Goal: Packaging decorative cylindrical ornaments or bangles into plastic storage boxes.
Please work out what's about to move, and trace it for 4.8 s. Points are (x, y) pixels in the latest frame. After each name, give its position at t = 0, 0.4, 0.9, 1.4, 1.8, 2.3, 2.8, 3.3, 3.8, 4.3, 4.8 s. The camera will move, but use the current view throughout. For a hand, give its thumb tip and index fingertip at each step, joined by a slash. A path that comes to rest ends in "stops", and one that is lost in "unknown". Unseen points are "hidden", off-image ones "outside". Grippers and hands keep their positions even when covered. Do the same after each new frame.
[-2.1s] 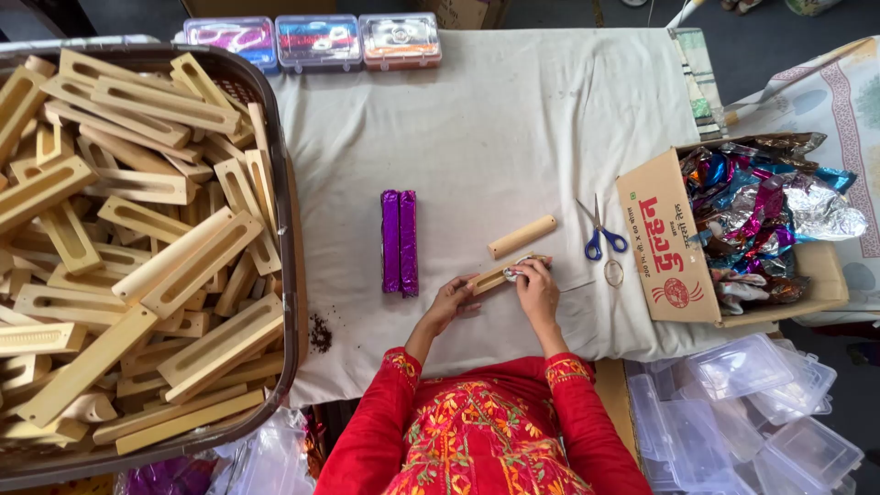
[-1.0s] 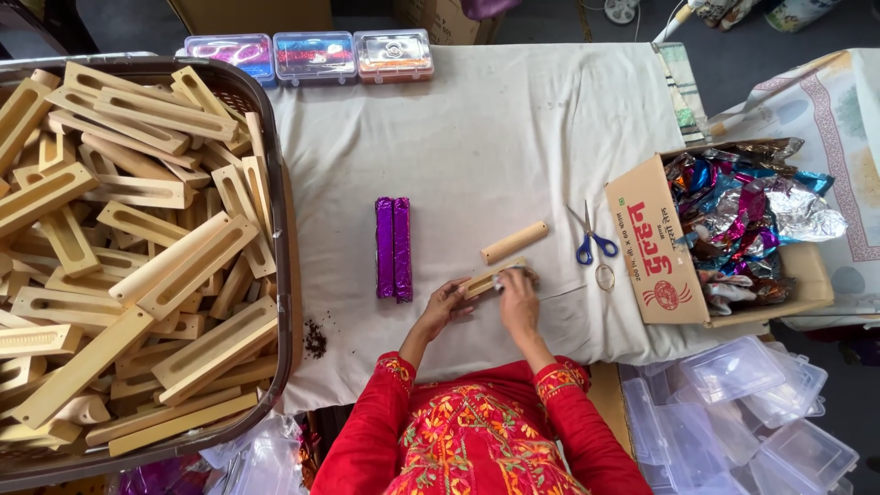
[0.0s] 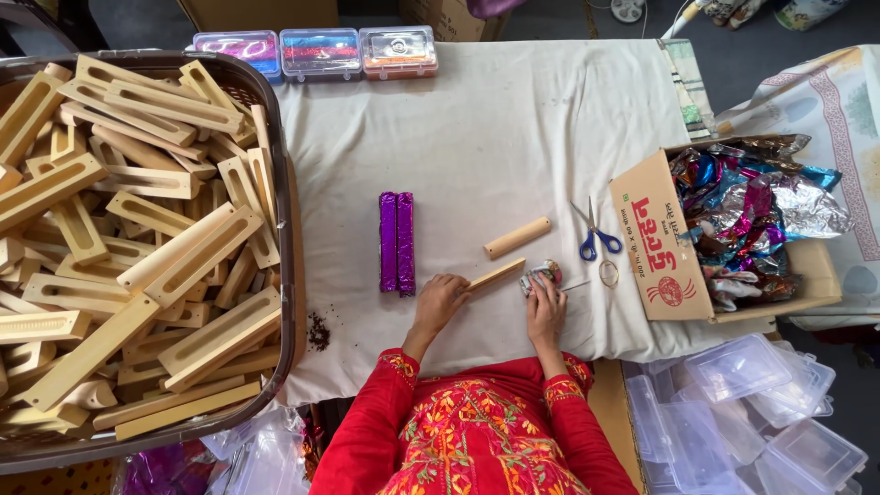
small patterned cloth rag: (540, 276) (542, 276) (541, 274) (525, 273) (493, 280) (491, 282) (512, 280) (536, 267) (537, 266) (534, 267) (531, 272)
right hand: (532, 293)/(531, 278) (531, 291)/(532, 277) (536, 286)/(533, 271) (507, 288)/(506, 261) (479, 301)/(479, 282) (483, 300)/(477, 279) (504, 298)/(498, 273) (525, 280)/(517, 259) (531, 280)/(518, 257) (529, 282)/(517, 259) (524, 287)/(514, 263)

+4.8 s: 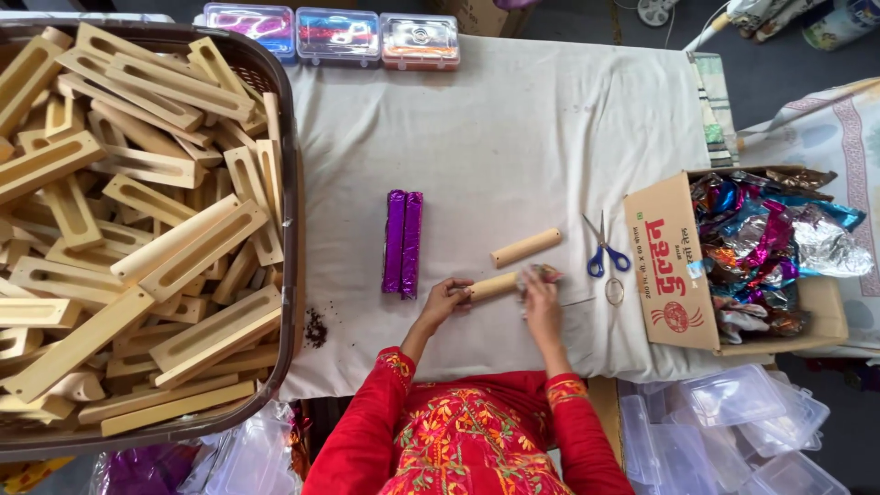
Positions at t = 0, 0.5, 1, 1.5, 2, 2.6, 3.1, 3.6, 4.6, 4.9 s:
small patterned cloth rag: (538, 278) (525, 282) (496, 288) (533, 287) (544, 291) (541, 287) (541, 289) (543, 289) (498, 296) (547, 285)
right hand: (529, 292)/(521, 268) (517, 301)/(508, 273) (497, 304)/(484, 280) (521, 297)/(516, 274) (532, 296)/(530, 274) (526, 294)/(523, 273) (529, 296)/(526, 274) (533, 299)/(528, 274) (494, 312)/(484, 288) (538, 295)/(533, 273)

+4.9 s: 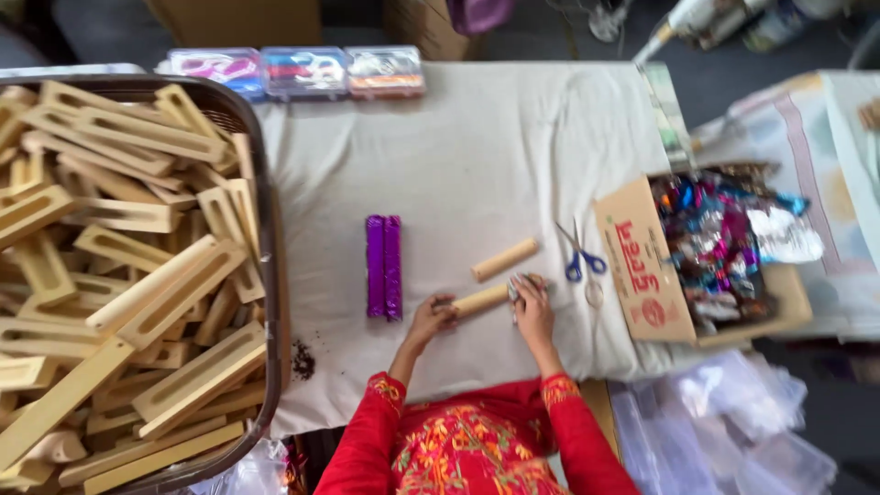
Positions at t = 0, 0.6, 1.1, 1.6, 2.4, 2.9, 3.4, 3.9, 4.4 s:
grooved wooden half-cylinder: (484, 300) (481, 297) (476, 301) (476, 303) (467, 306) (466, 300) stops
grooved wooden half-cylinder: (505, 258) (505, 258) (496, 254) (508, 263) (464, 299) (464, 295) (467, 294) stops
small patterned cloth rag: (527, 287) (604, 288) (596, 297) stops
left hand: (453, 307)/(453, 296) (448, 305)/(447, 294) (454, 312)/(452, 300) (448, 316)/(448, 305) (447, 316)/(446, 295) (447, 313)/(441, 283) (441, 316)/(433, 288) stops
right hand: (520, 298)/(513, 278) (581, 291)/(589, 271) (504, 263)/(493, 243) (518, 276)/(523, 258) (477, 313)/(473, 287) (485, 301)/(477, 279) (492, 307)/(488, 277) (496, 301)/(493, 278) (497, 304)/(498, 264)

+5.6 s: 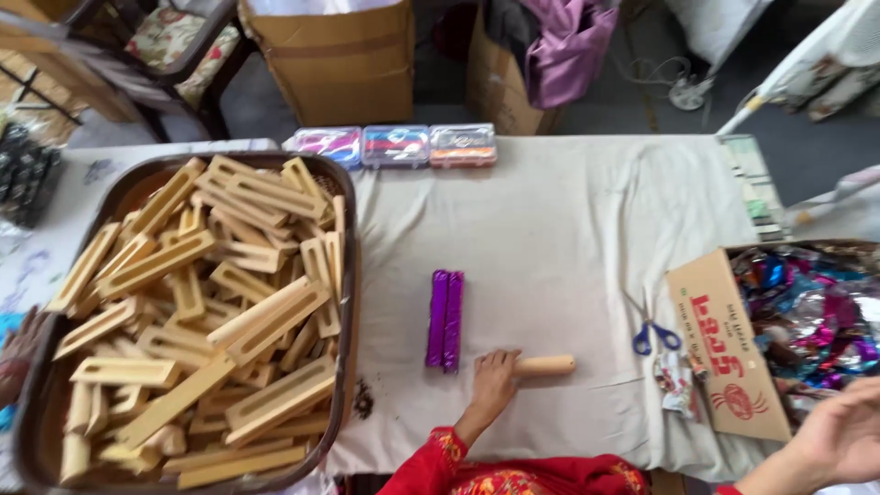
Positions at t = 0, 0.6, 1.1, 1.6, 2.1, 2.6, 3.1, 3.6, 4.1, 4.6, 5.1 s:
orange foil wrapper: hidden hidden hidden (752, 329) (752, 329) (819, 357) (758, 360) (786, 377) (789, 372) outside (873, 401)
right hand: outside (769, 352)/(832, 354) (741, 346)/(818, 350) (784, 376)/(789, 351) (762, 362)/(771, 358) (816, 373)/(825, 379) (764, 363)/(763, 368) (785, 386)/(803, 387) (803, 392)/(809, 387) (824, 397)/outside (820, 398)/(878, 407)

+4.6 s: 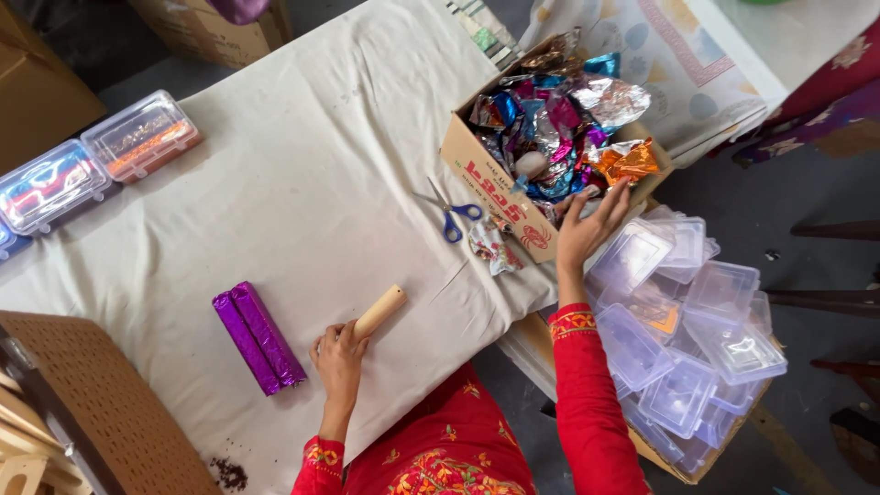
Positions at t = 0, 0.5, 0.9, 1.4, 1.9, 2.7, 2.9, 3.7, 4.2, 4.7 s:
grooved wooden half-cylinder: (377, 316) (374, 324) (374, 329) (375, 334) (378, 333) (379, 325) (374, 321) (380, 330) stops
grooved wooden half-cylinder: (374, 312) (372, 320) (369, 325) (370, 331) (374, 329) (373, 320) (364, 314) (373, 322) stops
orange foil wrapper: (626, 161) (630, 161) (604, 175) (612, 178) (618, 168) stops
pink and silver foil sheet: (558, 118) (558, 118) (558, 118) (558, 118) (559, 125) (548, 157) (559, 155) (501, 247) (476, 179) (486, 176)
left hand: (365, 340)/(352, 322) (362, 344)/(349, 326) (360, 345)/(346, 326) (367, 355)/(352, 334) (368, 349)/(352, 331) (370, 347)/(347, 326) (377, 334)/(332, 312) (466, 215)/(485, 198) (522, 175)/(520, 179) (532, 184)/(525, 178)
right hand: (586, 194)/(628, 177) (594, 185)/(631, 167) (606, 194)/(610, 184) (628, 188)/(618, 175) (550, 142)/(568, 137) (565, 132)/(573, 136) (571, 147)/(580, 154) (564, 172)/(556, 169) (574, 172)/(580, 148) (564, 173)/(563, 157)

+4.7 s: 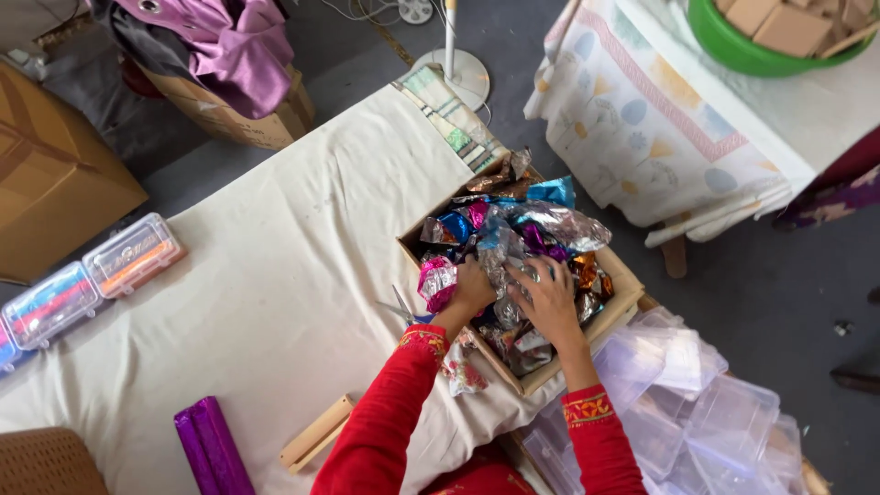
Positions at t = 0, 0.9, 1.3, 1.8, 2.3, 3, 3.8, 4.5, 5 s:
pink and silver foil sheet: (437, 282) (439, 306) (395, 363) (298, 456) (313, 414) (286, 398) (290, 388) (338, 385) (330, 398)
left hand: (495, 282)/(488, 275) (503, 293)/(495, 272) (358, 377)/(335, 369) outside/(202, 483) outside/(231, 489) (231, 488)/(235, 480) (236, 484)/(220, 471) (256, 488)/(250, 476) (259, 478)/(255, 462)
right hand: (510, 288)/(510, 268) (518, 311)/(514, 276) (434, 370)/(428, 349) (256, 459)/(257, 440) (297, 415)/(300, 396) (257, 490)/(256, 467) (300, 436)/(293, 402) (336, 411)/(328, 397) (322, 437)/(314, 423)

